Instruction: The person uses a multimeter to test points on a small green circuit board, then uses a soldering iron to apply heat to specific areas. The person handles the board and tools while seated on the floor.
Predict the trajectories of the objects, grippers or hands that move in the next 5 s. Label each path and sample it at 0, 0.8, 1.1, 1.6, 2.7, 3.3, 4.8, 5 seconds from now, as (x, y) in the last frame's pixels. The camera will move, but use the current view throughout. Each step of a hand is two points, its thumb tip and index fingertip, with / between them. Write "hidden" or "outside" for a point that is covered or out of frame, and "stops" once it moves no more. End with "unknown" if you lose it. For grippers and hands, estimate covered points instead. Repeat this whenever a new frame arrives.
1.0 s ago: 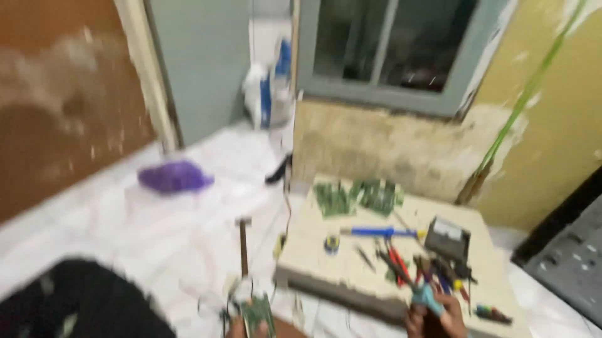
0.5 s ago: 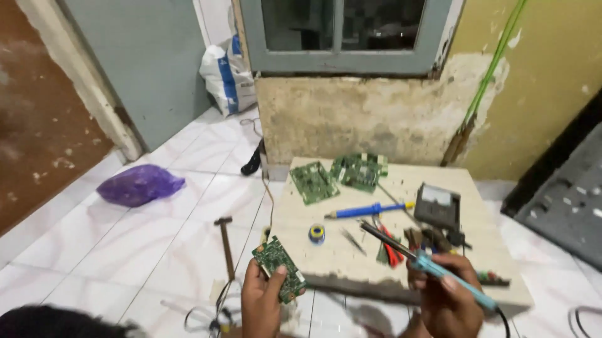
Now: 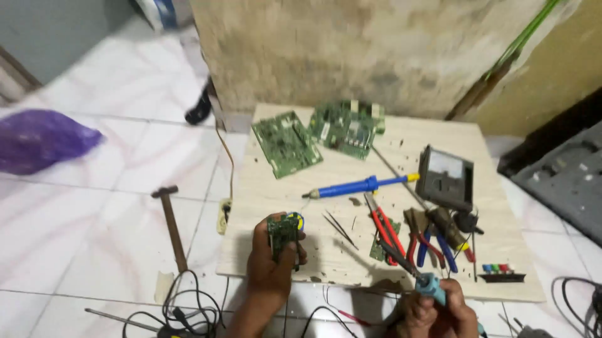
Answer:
small green circuit board: (283, 238) (319, 271) (294, 252) (301, 258) (287, 259) (285, 262) (290, 268) (289, 268)
light blue soldering iron: (428, 284) (406, 295) (406, 295) (399, 293) (389, 295) (405, 296) (400, 329) (405, 330)
left hand: (289, 252)/(286, 219) (326, 283)/(344, 264) (298, 259)/(295, 225) (303, 265)/(304, 226) (295, 268)/(293, 230) (298, 263)/(283, 227) (288, 258)/(290, 252) (287, 259)/(290, 250)
right hand: (454, 298)/(435, 295) (430, 303)/(414, 294) (425, 308)/(415, 294) (414, 313)/(414, 297) (406, 324)/(400, 302) (409, 327)/(408, 313) outside/(412, 326) outside/(413, 329)

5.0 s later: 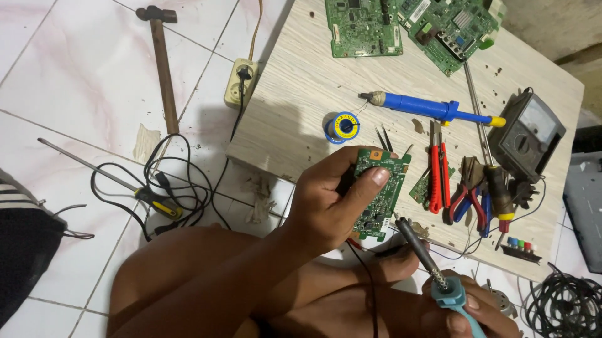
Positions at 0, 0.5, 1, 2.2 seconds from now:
light blue soldering iron: (448, 290) (446, 290) (448, 290) (460, 285)
left hand: (380, 180)/(388, 169) (381, 180)/(389, 170) (380, 180)/(387, 175) (371, 171)/(375, 142)
right hand: (455, 315)/(460, 294) (455, 317)/(461, 291) (455, 313)/(465, 292) (470, 311)/(460, 290)

